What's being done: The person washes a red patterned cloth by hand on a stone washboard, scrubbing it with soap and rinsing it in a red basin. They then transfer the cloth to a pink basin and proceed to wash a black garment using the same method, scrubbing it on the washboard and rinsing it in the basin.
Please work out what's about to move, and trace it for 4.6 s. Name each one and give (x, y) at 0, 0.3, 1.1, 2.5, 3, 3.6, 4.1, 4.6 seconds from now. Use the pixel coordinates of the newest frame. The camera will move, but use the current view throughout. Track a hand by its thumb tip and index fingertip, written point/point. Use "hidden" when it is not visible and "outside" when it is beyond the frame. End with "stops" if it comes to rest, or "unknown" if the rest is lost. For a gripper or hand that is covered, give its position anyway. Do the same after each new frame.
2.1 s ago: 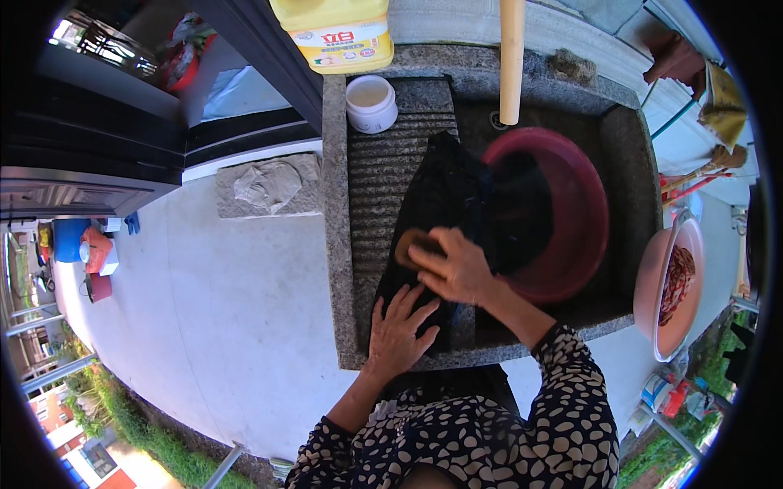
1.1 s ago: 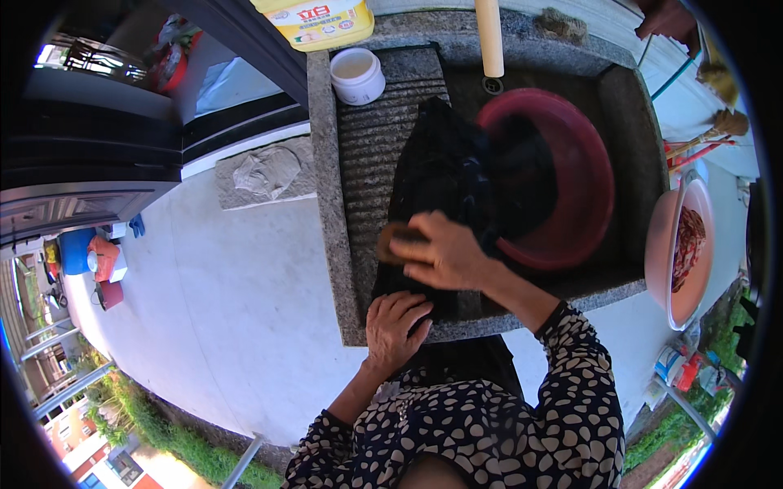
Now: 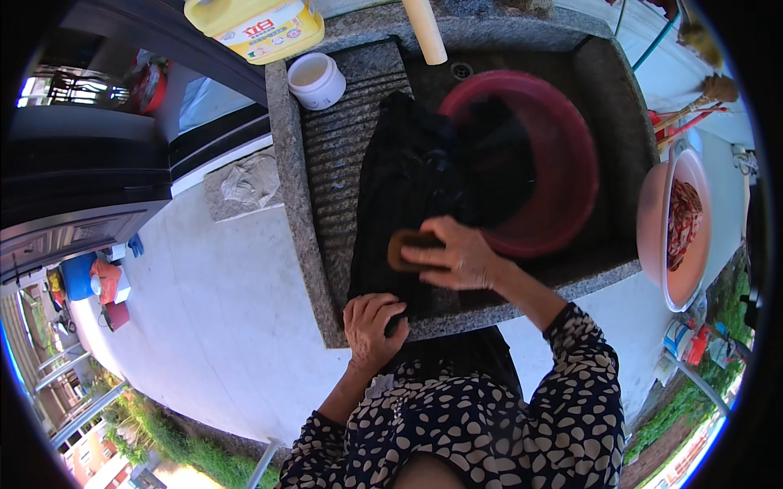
black garment: (404, 208) (405, 216) (402, 189) (410, 255) (417, 243) (419, 242) (414, 241) (427, 238)
wooden scrub brush: (415, 251) (432, 178) (370, 219) (418, 126) (385, 162) (389, 135) (382, 155) (484, 148)
left hand: (400, 320)/(401, 308) (402, 316)/(402, 305) (400, 321)/(398, 313) (361, 297)/(347, 283) (404, 301)/(399, 288) (391, 309)/(388, 304) (387, 316)/(386, 313) (403, 222)/(389, 217)
right hand: (424, 277)/(404, 256) (436, 199)/(428, 171) (382, 240)/(364, 219) (417, 146)/(416, 87) (388, 186)/(375, 156) (391, 155)/(382, 127) (380, 178)/(372, 148) (485, 133)/(475, 122)

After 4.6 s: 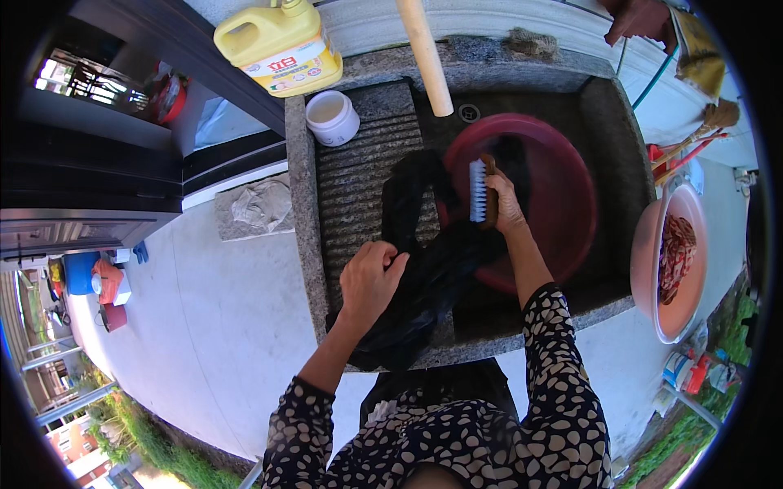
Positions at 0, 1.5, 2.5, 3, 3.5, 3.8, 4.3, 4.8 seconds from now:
black garment: (426, 275) (416, 263) (421, 278) (405, 262) (408, 258) (407, 255) (409, 265) (413, 280)
small white plastic jar: (332, 117) (332, 117) (332, 117) (332, 117) (332, 117) (338, 120) (334, 135) (334, 135)
left hand: (404, 259)/(391, 254) (391, 290)/(376, 276) (405, 269)/(391, 263) (372, 299)/(373, 280) (385, 310)/(391, 290) (386, 308)/(389, 290) (386, 309)/(386, 288) (392, 305)/(393, 285)
right hand: (485, 176)/(477, 165) (422, 165)/(430, 162) (393, 186)/(410, 193) (404, 178)/(403, 177) (336, 137)/(333, 120) (344, 140)/(353, 133) (374, 128)/(373, 135) (405, 228)/(391, 220)

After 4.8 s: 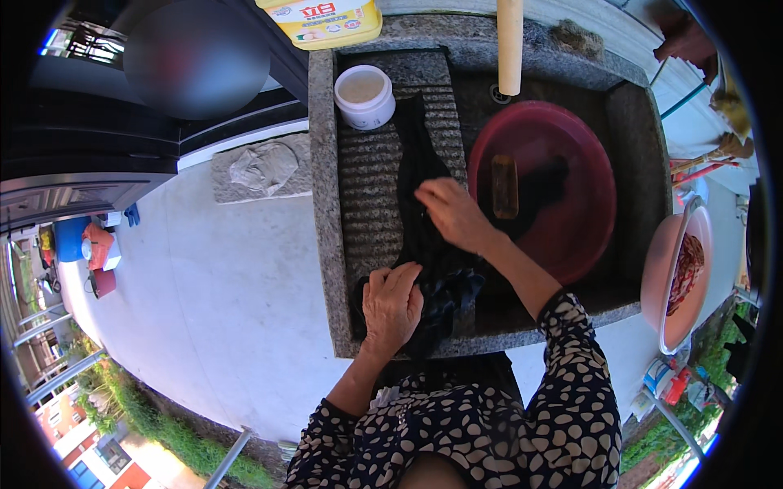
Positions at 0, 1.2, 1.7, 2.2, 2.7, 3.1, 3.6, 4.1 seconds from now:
black garment: (438, 263) (447, 257) (446, 262) (444, 276) (454, 263) (459, 265) (454, 269) (453, 267)
wooden scrub brush: (504, 187) (504, 187) (504, 187) (504, 187) (502, 182) (483, 205) (419, 174) (416, 159)
left hand: (412, 288)/(416, 267) (427, 299)/(417, 298) (438, 296)/(426, 296) (434, 291)/(423, 288) (436, 283)/(429, 250) (441, 293)/(443, 282) (443, 302)/(446, 294) (443, 301)/(446, 294)
right hand: (431, 206)/(418, 196) (414, 201)/(416, 162) (403, 207)/(401, 170) (406, 239)/(404, 200) (489, 195)/(510, 161) (473, 211)/(474, 172) (416, 196)/(404, 165) (411, 178)/(401, 150)

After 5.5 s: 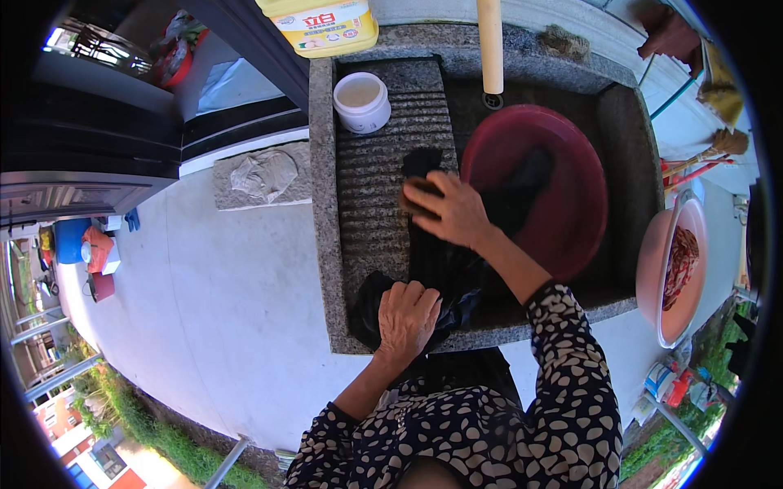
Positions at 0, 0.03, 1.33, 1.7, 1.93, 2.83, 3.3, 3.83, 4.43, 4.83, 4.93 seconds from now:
black garment: (440, 271) (441, 270) (446, 263) (444, 271) (446, 261) (434, 273) (433, 255) (438, 248) (434, 250) (438, 266) (438, 280)
wooden scrub brush: (423, 198) (424, 185) (435, 145) (423, 215) (436, 137) (414, 211) (407, 259) (411, 263) (408, 252) (431, 180) (414, 226)
left hand: (434, 305)/(433, 292) (435, 304)/(433, 291) (433, 298)/(431, 287) (431, 299)/(427, 290) (433, 297)/(430, 281) (421, 310)/(410, 294) (396, 295)/(384, 278) (412, 317)/(424, 303) (412, 319)/(397, 334) (407, 291)/(393, 280) (406, 270)/(391, 255)
right hand: (418, 220)/(408, 192) (419, 206)/(410, 176) (425, 165)/(423, 136) (419, 234)/(410, 207) (424, 158)/(423, 132) (412, 230)/(402, 204) (407, 273)/(395, 244) (410, 272)/(398, 245) (407, 265)/(396, 236) (420, 205)/(419, 173) (412, 239)/(403, 210)

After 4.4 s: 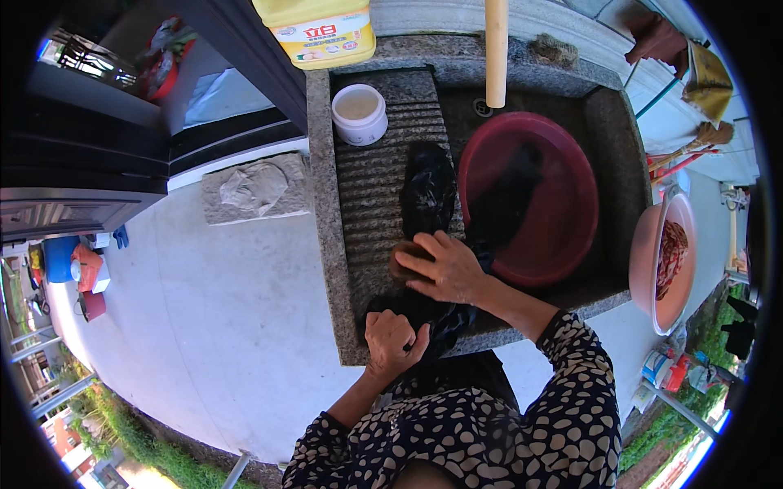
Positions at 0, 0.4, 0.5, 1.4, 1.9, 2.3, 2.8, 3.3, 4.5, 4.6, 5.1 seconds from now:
black garment: (440, 259) (445, 274) (444, 287) (455, 273) (444, 284) (444, 286) (449, 282) (445, 284) (450, 290) stops
wooden scrub brush: (414, 262) (433, 190) (418, 235) (421, 166) (421, 166) (421, 166) (413, 156) (405, 230) (414, 241) stops
left hand: (421, 327)/(407, 343) (415, 300)/(401, 290) (412, 279)/(398, 265) (411, 275)/(399, 258) (414, 263)/(406, 231) (415, 266)/(397, 231) (430, 296)/(421, 267) (429, 304)/(421, 302) (421, 291)/(422, 280) (422, 303)/(427, 293) (423, 299)/(423, 292)
right hand: (413, 274)/(402, 247) (424, 214)/(422, 184) (417, 249)/(408, 220) (512, 183)/(500, 183) (490, 180)/(470, 185) (479, 199)/(464, 204) (408, 170)/(407, 141) (404, 249)/(389, 226) (413, 258)/(398, 233) (409, 257)/(393, 236) (409, 248)/(395, 222)

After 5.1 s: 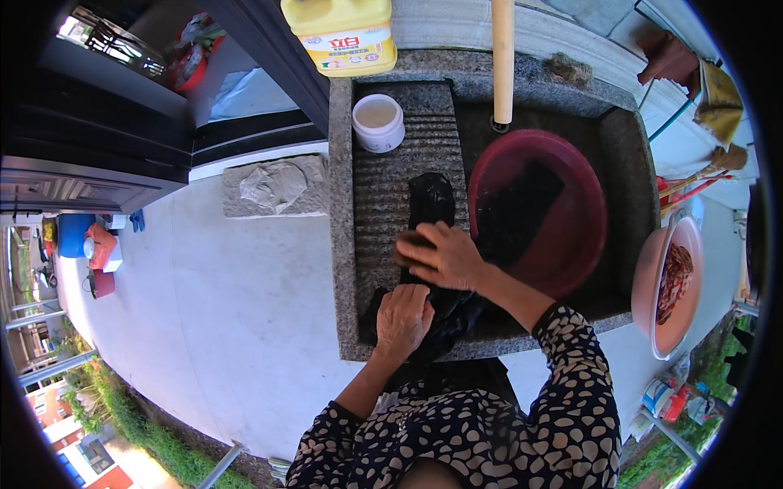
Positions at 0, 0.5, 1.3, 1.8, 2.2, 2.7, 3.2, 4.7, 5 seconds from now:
black garment: (450, 300) (449, 281) (445, 284) (453, 281) (446, 282) (449, 287) (445, 293) (441, 289) (449, 287)
wooden scrub brush: (418, 251) (422, 209) (426, 169) (469, 185) (419, 189) (420, 205) (417, 232) (425, 188) (425, 188)
left hand: (426, 304)/(425, 296) (425, 301)/(423, 293) (410, 282)/(401, 276) (420, 305)/(424, 292) (428, 312)/(432, 305) (429, 312)/(432, 305) (430, 315)/(433, 306) (406, 246)/(404, 239) (423, 246)/(416, 230)
right hand: (416, 254)/(404, 228) (418, 232)/(408, 206) (427, 185)/(418, 184) (460, 203)/(449, 191) (414, 207)/(406, 186) (414, 225)/(403, 205) (415, 249)/(399, 231) (506, 219)/(490, 244) (507, 209)/(490, 211)

